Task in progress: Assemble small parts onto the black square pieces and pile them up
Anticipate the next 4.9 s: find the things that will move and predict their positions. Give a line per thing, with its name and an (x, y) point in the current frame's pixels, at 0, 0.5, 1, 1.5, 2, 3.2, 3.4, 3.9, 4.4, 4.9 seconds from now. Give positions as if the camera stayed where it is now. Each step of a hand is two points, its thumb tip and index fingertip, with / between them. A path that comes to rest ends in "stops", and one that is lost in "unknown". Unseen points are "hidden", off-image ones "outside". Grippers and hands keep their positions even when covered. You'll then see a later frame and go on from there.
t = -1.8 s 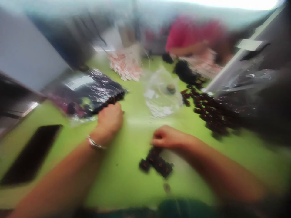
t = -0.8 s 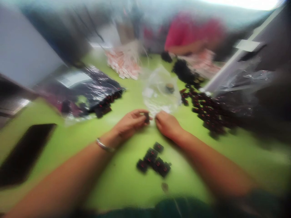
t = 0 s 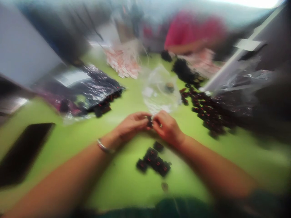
black square piece: (150, 122) (150, 122) (148, 119) (146, 115) (147, 116) (152, 122) (153, 122) (153, 122) (154, 122) (156, 124)
left hand: (149, 121)/(152, 116) (149, 122)/(151, 117) (147, 117)/(147, 112) (146, 114)/(144, 110) (147, 116)/(146, 111) (151, 123)/(152, 117) (150, 124)/(152, 118) (151, 123)/(152, 117) (152, 125)/(153, 117) (153, 128)/(156, 121)
right hand: (155, 121)/(153, 124) (154, 123)/(152, 123) (156, 123)/(148, 118) (167, 115)/(165, 117) (165, 118)/(165, 121) (153, 120)/(154, 122) (153, 122)/(154, 122) (152, 120)/(154, 121) (154, 120)/(156, 123) (156, 126)/(158, 126)

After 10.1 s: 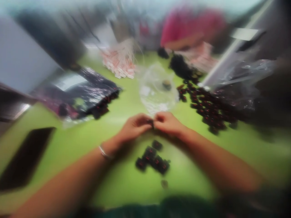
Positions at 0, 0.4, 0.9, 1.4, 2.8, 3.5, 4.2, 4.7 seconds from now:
black square piece: (152, 124) (154, 134) (154, 139) stops
black square piece: hidden hidden hidden hidden hidden (138, 112) (137, 126) (138, 124)
plastic bag of black pieces: (80, 93) (80, 93) (77, 87) (80, 90) (81, 96) stops
left hand: (152, 127)/(152, 122) (134, 111)/(135, 112) (96, 79)/(90, 79) (99, 81)/(93, 82) (130, 110)/(133, 107) (140, 112)/(140, 108) (136, 122)/(137, 119) (137, 125)/(141, 124)
right hand: (155, 124)/(156, 125) (150, 130)/(152, 131) (149, 126)/(151, 129) (148, 129)/(149, 131) (169, 105)/(168, 111) (161, 115)/(160, 116) (162, 115)/(160, 116) (159, 115)/(158, 117)

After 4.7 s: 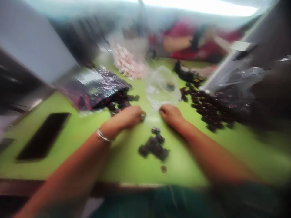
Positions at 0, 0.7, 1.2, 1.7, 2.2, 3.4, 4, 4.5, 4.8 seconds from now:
black square piece: (142, 117) (150, 110) (151, 111) (153, 112) (153, 112) (146, 104) (149, 108) (153, 110) (153, 111)
left hand: (142, 117)/(145, 117) (153, 114)/(153, 106) (152, 112)/(154, 107) (153, 114)/(156, 109) (153, 114)/(155, 108) (147, 104)/(147, 100) (150, 107)/(152, 103) (153, 112)/(155, 107) (153, 112)/(155, 107)
right hand: (162, 111)/(160, 113) (162, 111)/(161, 113) (159, 111)/(157, 113) (158, 113)/(156, 114) stops

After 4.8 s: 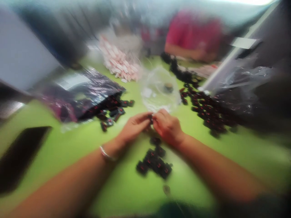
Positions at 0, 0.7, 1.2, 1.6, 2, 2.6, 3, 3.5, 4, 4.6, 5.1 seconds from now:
right hand: (155, 119)/(154, 120) (157, 117)/(155, 117) (156, 122)/(157, 124) (155, 122)/(158, 125) (155, 122)/(158, 125) (154, 121)/(156, 124) (156, 123)/(158, 125) (154, 120)/(157, 124) (155, 122)/(158, 125) stops

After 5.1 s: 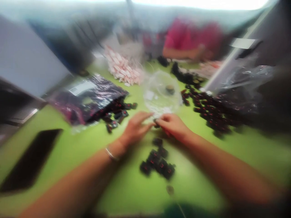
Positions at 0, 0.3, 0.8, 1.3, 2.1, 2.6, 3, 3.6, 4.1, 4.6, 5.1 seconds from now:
black square piece: (156, 123) (154, 144) stops
black square piece: (134, 106) (134, 108) (134, 110) (147, 116) (153, 119) stops
left hand: (153, 122)/(154, 113) (137, 113)/(140, 108) (135, 114)/(138, 112) (147, 115)/(148, 108) (153, 119)/(153, 113) (154, 124)/(155, 114) (153, 124)/(155, 114) (154, 124)/(154, 116) (155, 124)/(154, 117) (155, 124)/(154, 116) (154, 120)/(152, 114)
right hand: (155, 121)/(161, 127) (153, 142)/(158, 144) (152, 123)/(152, 124) (157, 120)/(157, 122) (157, 118)/(159, 121) (157, 121)/(157, 123) (157, 122)/(157, 125) (154, 121)/(157, 123) (154, 120)/(158, 125) (156, 121)/(159, 125) (158, 119)/(158, 121)

